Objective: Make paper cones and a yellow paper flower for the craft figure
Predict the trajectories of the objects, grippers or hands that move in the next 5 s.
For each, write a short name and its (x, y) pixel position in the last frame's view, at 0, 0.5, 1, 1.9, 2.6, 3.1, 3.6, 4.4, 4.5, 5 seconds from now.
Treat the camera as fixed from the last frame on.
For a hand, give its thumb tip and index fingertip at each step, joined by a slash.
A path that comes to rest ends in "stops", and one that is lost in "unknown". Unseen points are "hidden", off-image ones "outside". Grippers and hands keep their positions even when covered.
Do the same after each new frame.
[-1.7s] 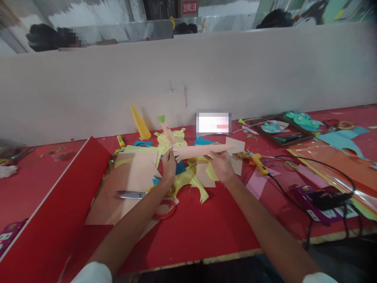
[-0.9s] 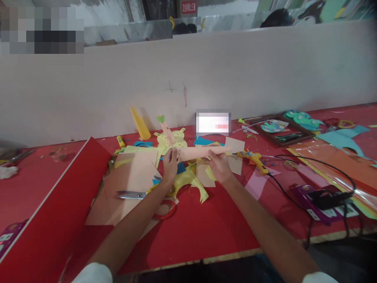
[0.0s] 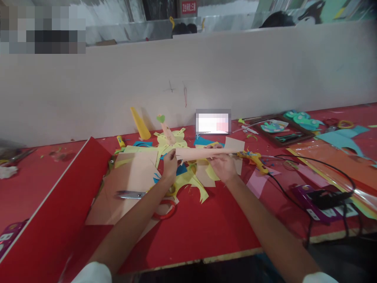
right hand: (214, 156)/(218, 147) (213, 156)/(218, 149) (213, 156)/(219, 148) (211, 149)/(213, 147) (213, 149)/(218, 146) (207, 150)/(213, 145) (211, 149)/(215, 145) (212, 150)/(217, 144) stops

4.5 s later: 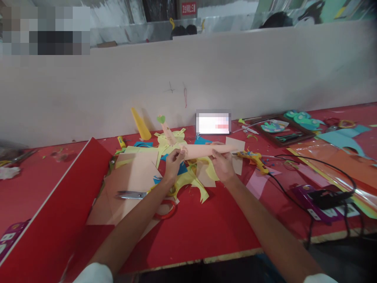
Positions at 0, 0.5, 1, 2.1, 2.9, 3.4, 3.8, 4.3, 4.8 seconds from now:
left hand: (185, 150)/(183, 158) (181, 149)/(181, 157) (184, 149)/(182, 156) (180, 149)/(180, 154) (181, 150)/(181, 154) (181, 148)/(180, 155) (181, 148)/(182, 152) (182, 149)/(181, 156) (178, 149)/(178, 151)

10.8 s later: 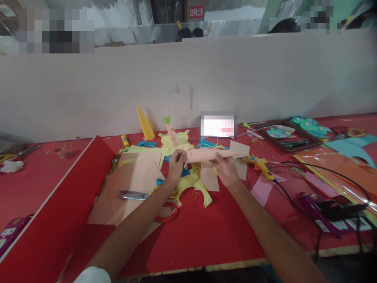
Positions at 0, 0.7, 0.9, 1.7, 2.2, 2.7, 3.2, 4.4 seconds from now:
peach paper cone: (210, 155) (208, 155) (208, 155) (209, 154) (211, 153) (225, 147) (235, 147) (228, 149)
yellow paper offcut: (193, 182) (193, 182) (193, 182) (193, 182) (193, 182) (199, 190) (206, 199) (191, 177)
blue paper offcut: (185, 172) (185, 172) (185, 172) (185, 172) (185, 172) (185, 172) (185, 172) (175, 165)
left hand: (187, 151)/(185, 157) (183, 150)/(183, 157) (186, 151)/(184, 157) (185, 150)/(183, 158) (186, 151)/(187, 150) (184, 149)/(185, 150) (212, 188)/(213, 184) (186, 185)/(191, 176)
right hand: (215, 154)/(219, 148) (216, 153)/(221, 147) (216, 154)/(220, 147) (210, 156)/(215, 149) (212, 155)/(216, 149) (233, 147)/(231, 150) (250, 144)/(242, 143) (240, 145)/(235, 145)

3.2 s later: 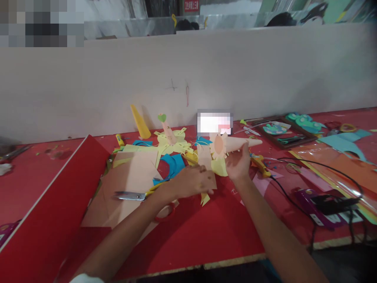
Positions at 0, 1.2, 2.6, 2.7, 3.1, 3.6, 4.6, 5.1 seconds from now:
peach paper cone: (232, 144) (225, 146) (219, 149) (219, 149) (219, 149) (219, 149) (218, 148) (221, 147)
yellow paper offcut: (204, 197) (188, 176) (192, 177) (192, 177) (192, 177) (192, 177) (191, 177) (156, 148)
blue paper offcut: (174, 165) (171, 164) (177, 166) (177, 166) (181, 168) (174, 169) (114, 158) (114, 158)
left hand: (210, 186)/(210, 182) (183, 184)/(188, 174) (159, 157)/(162, 158) (157, 149)/(160, 146) (182, 173)/(182, 157) (162, 153)/(164, 152) (178, 178)/(173, 176) (148, 153)/(146, 151)
right hand: (247, 141)/(239, 141) (237, 142)/(232, 142) (232, 143)/(227, 144) stops

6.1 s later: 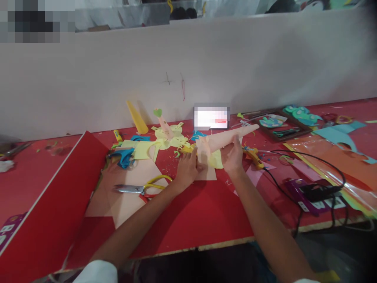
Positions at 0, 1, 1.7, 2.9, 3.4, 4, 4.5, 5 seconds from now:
peach paper cone: (224, 138) (174, 149) (165, 146) stops
small peach paper offcut: (206, 167) (126, 158) stops
yellow paper flower: (216, 160) (216, 160) (212, 153) (195, 158) (189, 168) (199, 186) (204, 185) (200, 183)
left hand: (200, 165)/(197, 149) (167, 159)/(171, 147) (183, 161)/(189, 160) (194, 162)/(192, 159) (198, 168)/(197, 169) (181, 183)/(184, 174) (198, 194)/(204, 179) (196, 192)/(198, 175)
right hand: (236, 135)/(231, 135) (184, 147)/(182, 148) (214, 156)/(215, 147) (198, 165)/(196, 152) (189, 176)/(192, 151) (215, 175)/(215, 167) (208, 158)/(209, 159) (202, 149)/(200, 150)

